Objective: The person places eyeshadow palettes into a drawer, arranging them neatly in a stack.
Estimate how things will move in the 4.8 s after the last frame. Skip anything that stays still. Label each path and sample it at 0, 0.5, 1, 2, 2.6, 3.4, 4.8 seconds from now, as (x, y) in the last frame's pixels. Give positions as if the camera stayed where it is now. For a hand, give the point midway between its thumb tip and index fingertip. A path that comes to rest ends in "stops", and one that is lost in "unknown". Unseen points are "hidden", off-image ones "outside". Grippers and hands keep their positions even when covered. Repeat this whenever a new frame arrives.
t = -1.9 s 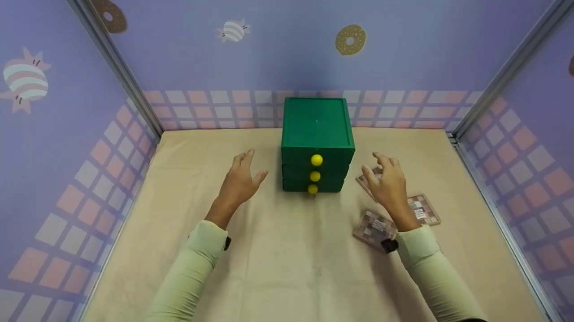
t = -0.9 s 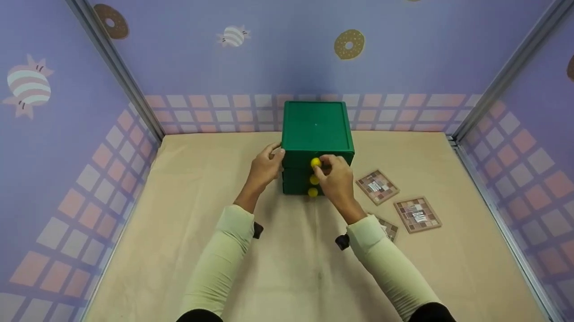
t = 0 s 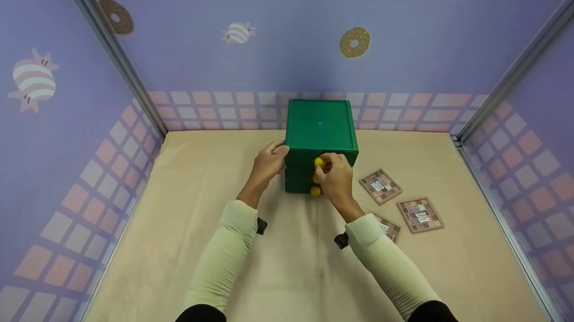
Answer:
green drawer with yellow knob: (321, 158) (322, 167) (322, 175) (323, 186) stops
square eyeshadow palette: (386, 230) (386, 230) (386, 230) (386, 230) (386, 230) (378, 232) (387, 186)
right hand: (316, 159) (317, 170) (318, 185) (334, 198) (374, 203) (380, 235) (388, 190)

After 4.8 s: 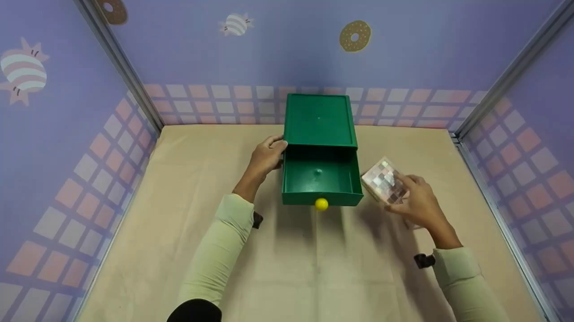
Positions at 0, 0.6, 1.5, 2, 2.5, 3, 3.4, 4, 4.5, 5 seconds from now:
square eyeshadow palette: (386, 182) (359, 151) (320, 171) (321, 172) (319, 176) stops
right hand: (387, 186) (362, 158) (325, 171) (325, 172) (334, 152) (364, 141) (374, 162) (374, 187) stops

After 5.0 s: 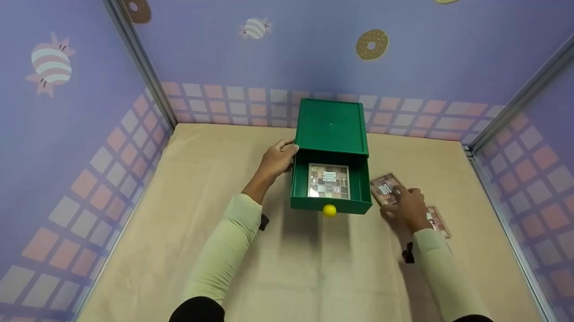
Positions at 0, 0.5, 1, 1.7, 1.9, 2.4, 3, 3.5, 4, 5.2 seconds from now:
square eyeshadow palette: (388, 190) (392, 177) (393, 151) (353, 158) (341, 168) (330, 178) stops
right hand: (385, 193) (391, 181) (391, 159) (359, 166) (349, 174) (338, 180) (343, 172) (382, 161) (408, 196) (421, 229)

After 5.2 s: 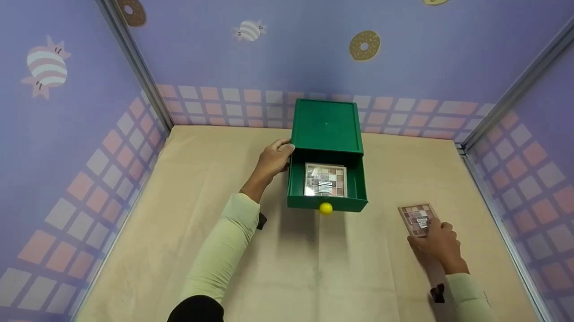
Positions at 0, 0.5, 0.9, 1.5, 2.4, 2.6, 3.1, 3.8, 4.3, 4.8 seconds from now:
square eyeshadow palette: (420, 220) (419, 219) (418, 216) (412, 192) (365, 160) (348, 164) (325, 173) stops
right hand: (416, 226) (416, 226) (414, 220) (411, 197) (373, 171) (360, 172) (338, 177) (334, 168) (338, 172) (320, 203)

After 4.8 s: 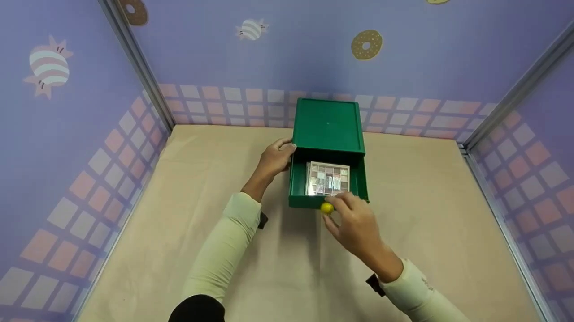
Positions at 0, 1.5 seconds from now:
green drawer with yellow knob: (328, 185) (328, 172)
right hand: (321, 203) (322, 181)

